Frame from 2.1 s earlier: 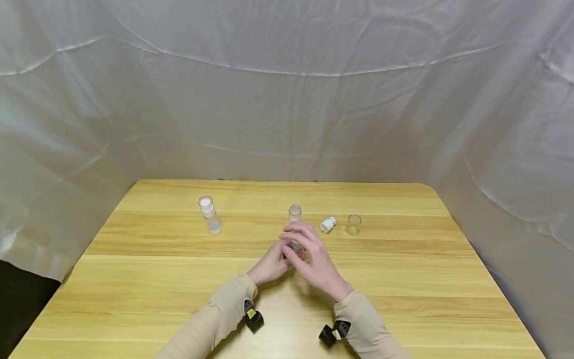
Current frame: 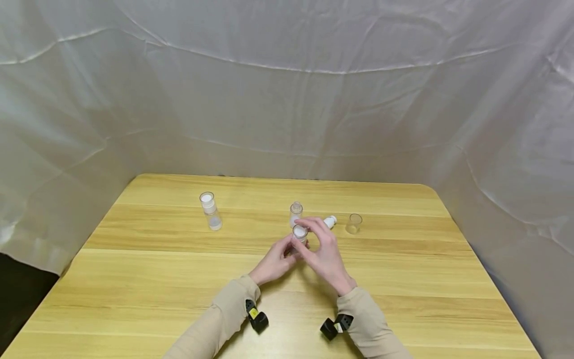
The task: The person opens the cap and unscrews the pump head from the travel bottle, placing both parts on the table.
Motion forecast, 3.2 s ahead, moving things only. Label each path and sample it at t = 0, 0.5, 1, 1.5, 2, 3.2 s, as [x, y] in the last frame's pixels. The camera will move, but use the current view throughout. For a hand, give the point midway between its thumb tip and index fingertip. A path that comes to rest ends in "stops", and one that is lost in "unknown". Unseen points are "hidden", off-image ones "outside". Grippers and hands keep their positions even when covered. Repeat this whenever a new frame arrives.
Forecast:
right hand: [295, 232] [297, 231] [298, 232] [301, 233] [303, 233] [310, 235]

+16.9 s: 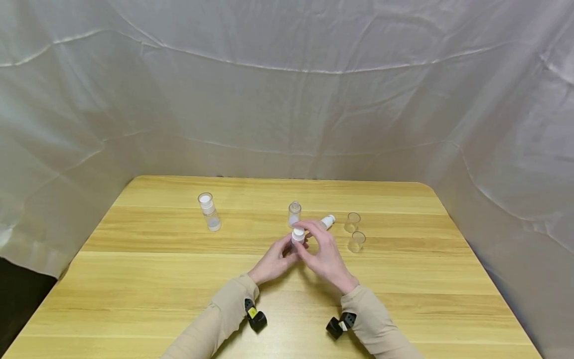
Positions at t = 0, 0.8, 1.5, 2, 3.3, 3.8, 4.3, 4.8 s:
clear travel bottle body: [297, 248] [297, 249] [297, 244] [298, 244] [298, 245] [297, 244] [297, 244] [294, 235]
white pump head: [299, 235] [299, 234] [316, 232] [324, 241] [328, 242] [328, 242] [324, 241] [323, 241]
right hand: [296, 235] [295, 234] [318, 229] [324, 238] [328, 236] [328, 235] [324, 234] [319, 237]

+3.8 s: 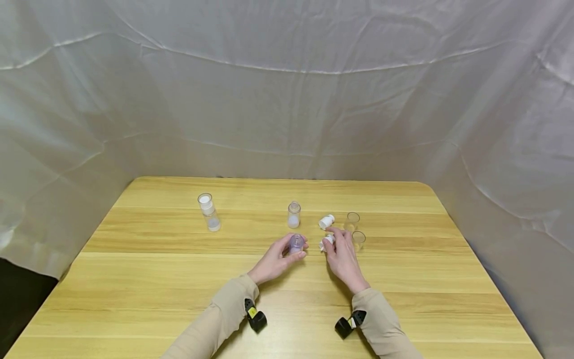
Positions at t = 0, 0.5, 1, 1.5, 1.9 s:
clear travel bottle body: [297, 244] [297, 244] [294, 235] stops
left hand: [307, 246] [308, 246] [304, 235] [300, 232] [291, 232]

